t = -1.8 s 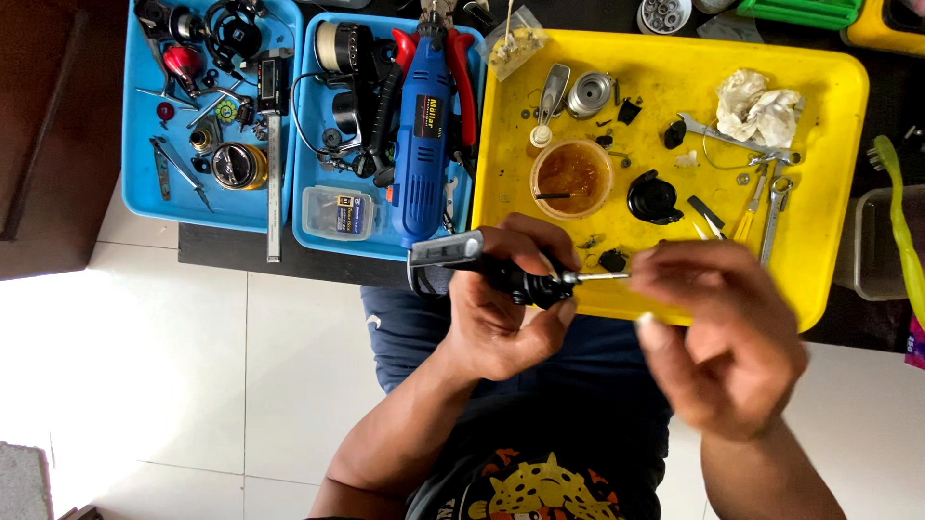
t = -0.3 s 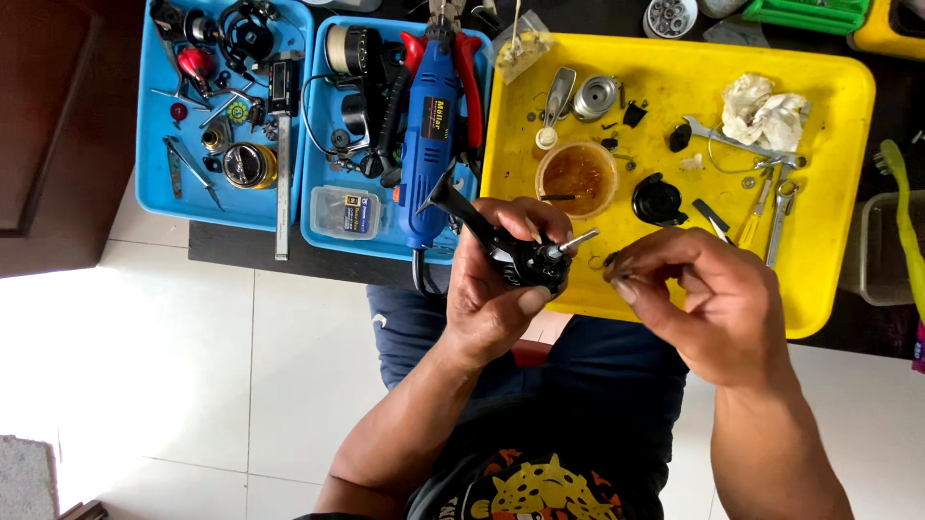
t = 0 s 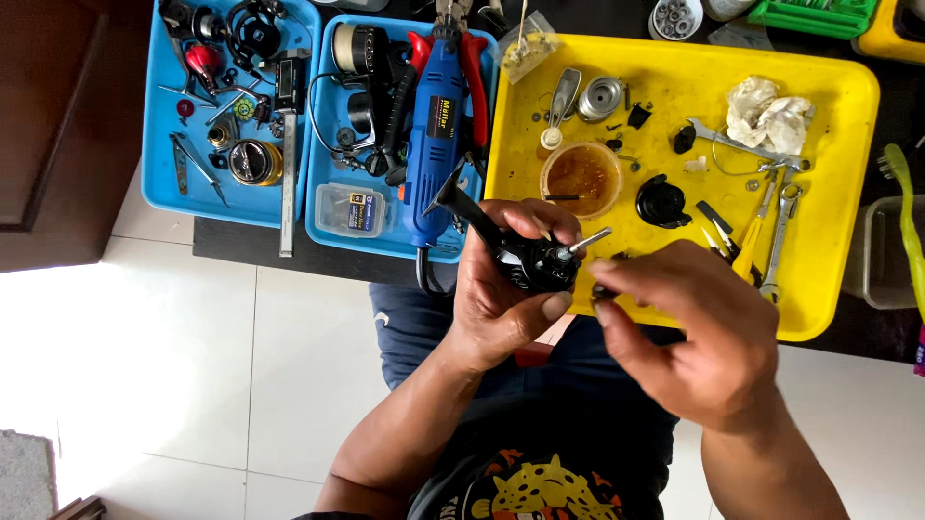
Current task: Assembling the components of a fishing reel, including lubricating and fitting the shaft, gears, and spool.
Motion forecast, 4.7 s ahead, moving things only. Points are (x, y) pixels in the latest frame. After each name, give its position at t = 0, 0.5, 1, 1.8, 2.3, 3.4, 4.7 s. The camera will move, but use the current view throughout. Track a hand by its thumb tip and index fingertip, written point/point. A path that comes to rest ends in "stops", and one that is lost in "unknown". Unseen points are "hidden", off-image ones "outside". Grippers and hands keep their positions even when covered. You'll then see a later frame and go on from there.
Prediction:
small metal pawl with spring clip: (603, 292) (581, 293) (611, 296) (600, 269) (618, 264) (629, 240) (598, 262)
left hand: (561, 298)/(531, 240) (565, 300)/(532, 236) (571, 285)/(533, 237) (584, 282)/(541, 233) (576, 290)/(542, 242) (588, 295)/(548, 250) (591, 289)/(548, 238)
right hand: (600, 303)/(604, 270) (589, 300)/(584, 278) (612, 302)/(618, 286) (612, 284)/(624, 265) (630, 277)/(642, 264) (634, 246)/(646, 241) (608, 262)/(619, 266)

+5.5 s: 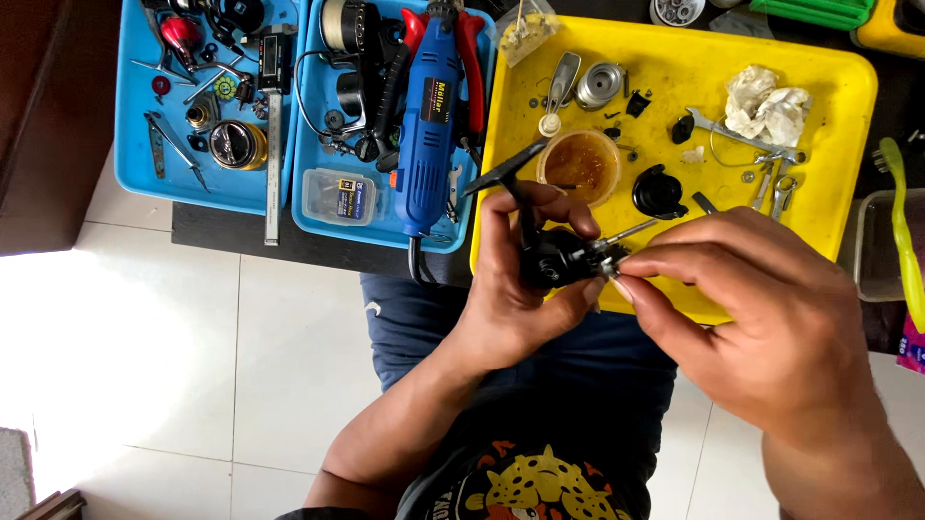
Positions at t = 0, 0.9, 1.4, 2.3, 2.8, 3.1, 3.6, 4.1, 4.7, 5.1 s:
black fishing reel body with shaft: (552, 260) (557, 256) (549, 264) (536, 268) (538, 271) (536, 271) (530, 270) (532, 269) (535, 276) (534, 279)
small metal pawl with spring clip: (608, 267) (611, 291) (603, 285) (594, 299) (601, 294) (596, 298) (591, 302) (590, 301) (579, 289) (585, 284)
left hand: (600, 282)/(550, 211) (591, 284)/(555, 203) (591, 291)/(552, 211) (566, 291)/(542, 209) (571, 297)/(539, 210) (574, 298)/(536, 207) (567, 289)/(532, 208) (572, 285)/(534, 212) (539, 297)/(539, 217) (552, 302)/(538, 235)
right hand: (621, 267)/(631, 266) (608, 294)/(635, 298) (602, 279)/(629, 279) (604, 301)/(627, 301) (624, 298)/(630, 300) (616, 295)/(616, 299) (612, 297)/(627, 282) (611, 306)/(615, 294) (599, 298)/(610, 293) (625, 283)/(618, 294)

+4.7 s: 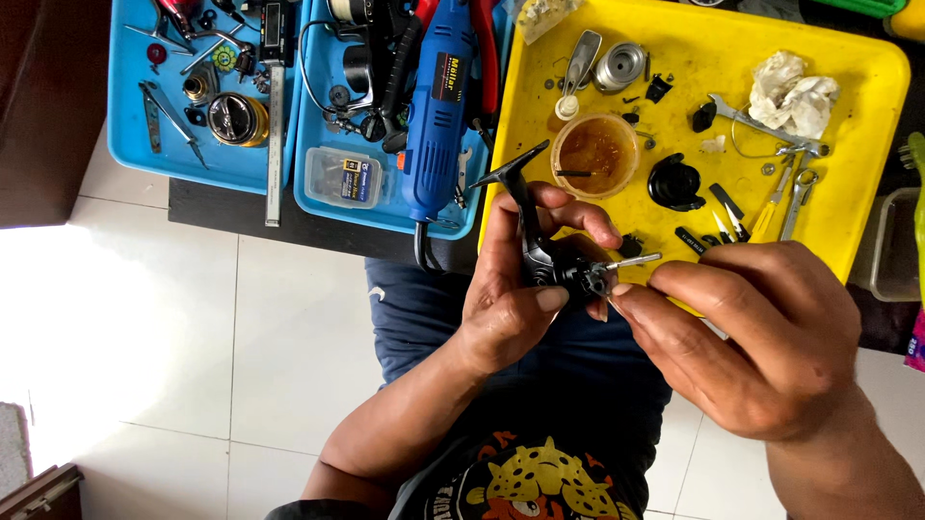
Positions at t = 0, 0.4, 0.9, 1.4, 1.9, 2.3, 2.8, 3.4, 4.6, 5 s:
black fishing reel body with shaft: (554, 270) (553, 273) (559, 271) (562, 268) (558, 263) (559, 260) (555, 253) (543, 251) (569, 266) (569, 269)
left hand: (558, 291)/(560, 207) (573, 299)/(558, 226) (584, 301)/(564, 224) (589, 298)/(577, 212) (588, 290)/(575, 196) (592, 281)/(577, 199) (587, 267)/(573, 193) (594, 257)/(560, 195) (569, 256)/(593, 191) (552, 228)/(588, 195)
right hand: (621, 295)/(632, 290) (650, 281)/(641, 292) (628, 286)/(642, 293) (658, 289)/(641, 287) (684, 279)/(632, 281) (679, 279)/(630, 280) (626, 280)/(634, 276) (615, 276)/(616, 271) (597, 294)/(617, 256) (586, 293)/(599, 252)

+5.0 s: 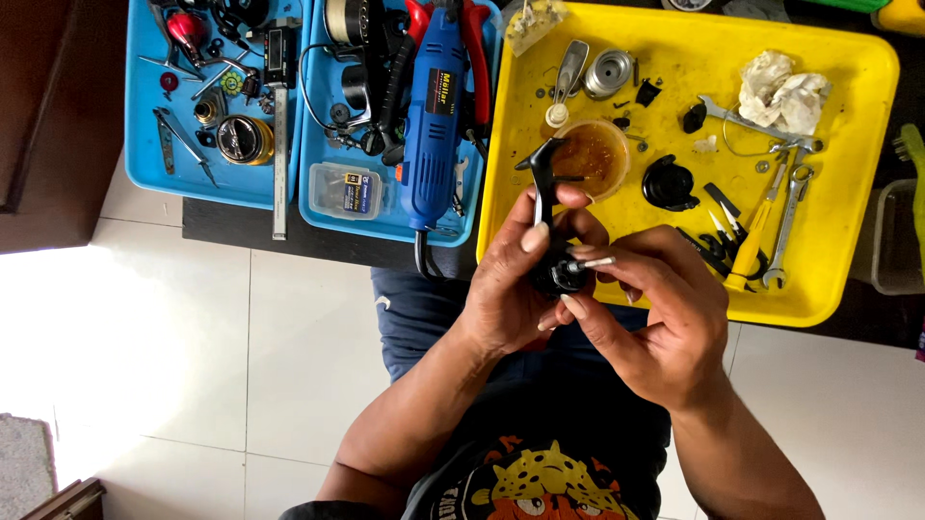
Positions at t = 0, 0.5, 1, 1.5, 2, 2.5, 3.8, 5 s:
black fishing reel body with shaft: (556, 270) (561, 287) (565, 286) (571, 284) (564, 302) (568, 303) (564, 279) (562, 292)
left hand: (538, 231)/(574, 198) (561, 253)/(581, 222) (559, 260)/(593, 214) (566, 252)/(597, 211) (557, 280)/(592, 244) (560, 282)/(592, 247) (572, 275)/(572, 259) (547, 305)/(571, 264)
right hand: (573, 293)/(585, 253) (586, 304)/(600, 270) (574, 311)/(593, 269) (568, 316)/(606, 267) (586, 325)/(591, 292) (585, 329)/(597, 292) (591, 311)/(604, 307) (583, 330)/(621, 291)

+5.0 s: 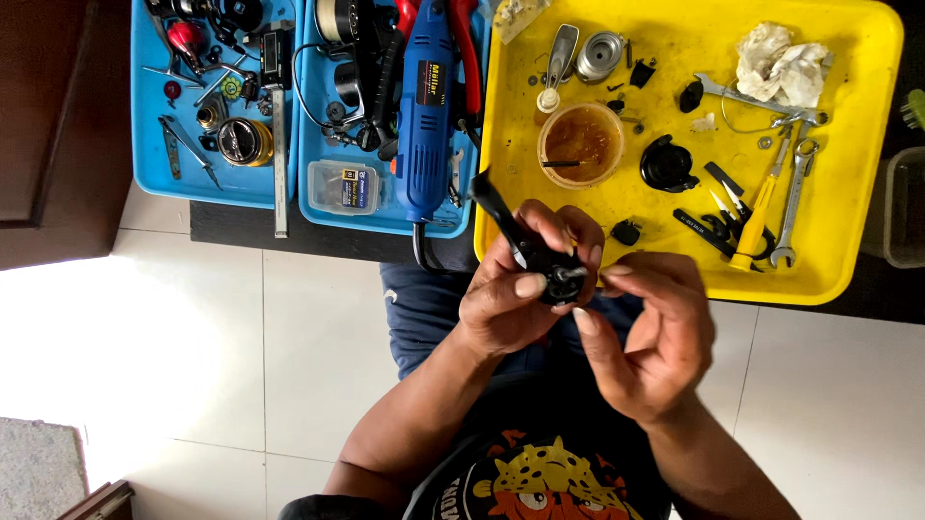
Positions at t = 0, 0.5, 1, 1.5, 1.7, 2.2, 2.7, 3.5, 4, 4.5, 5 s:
black fishing reel body with shaft: (552, 272) (559, 277) (568, 277) (564, 278) (567, 277) (564, 274) (561, 274) (553, 267) (531, 240) (528, 243) (541, 252)
black reel rotor: (668, 163) (668, 163) (668, 163) (668, 163) (668, 163) (668, 163) (668, 163) (668, 163) (665, 161) (749, 188) (663, 236)
left hand: (536, 285)/(560, 244) (571, 293)/(592, 228) (575, 253)/(602, 217) (570, 246)/(594, 215) (569, 251)/(594, 216) (577, 259)/(594, 219) (567, 247)/(590, 213) (564, 250)/(579, 214) (537, 214)/(548, 190) (528, 211)/(549, 189) (526, 223)/(566, 194)
right hand: (576, 310)/(613, 268) (608, 308)/(610, 277) (615, 277)/(625, 272) (622, 271)/(608, 262) (623, 267)/(620, 268) (609, 285)/(630, 287) (615, 278)/(608, 258) (586, 280)/(598, 272) (648, 184)/(678, 137) (783, 200)/(714, 173) (706, 243)/(668, 200)

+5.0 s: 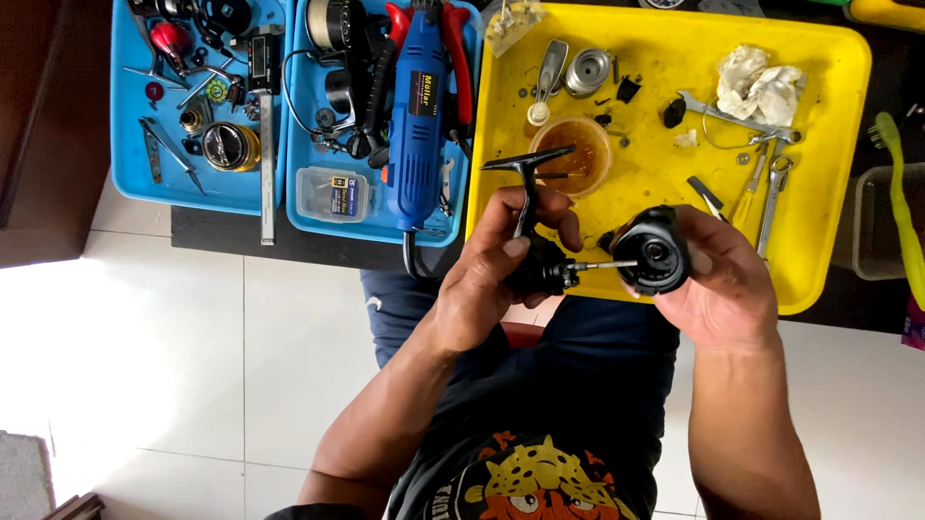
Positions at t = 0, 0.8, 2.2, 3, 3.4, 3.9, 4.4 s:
black fishing reel body with shaft: (535, 267) (546, 275) (557, 266) (555, 255) (541, 257) (532, 261) (544, 261)
black reel rotor: (652, 253) (649, 279) (604, 265) (579, 266) (570, 263) (557, 270) (568, 269)
left hand: (521, 239)/(559, 211) (530, 247)/(587, 201) (552, 260)/(569, 196) (558, 256)/(576, 194) (540, 246)/(556, 189) (542, 246)/(570, 192) (543, 243)/(560, 213)
right hand: (691, 260)/(655, 217) (691, 292)/(652, 240) (614, 299)/(629, 245) (599, 266)/(582, 251) (579, 303)/(593, 249) (604, 288)/(596, 239) (578, 296)/(597, 274)

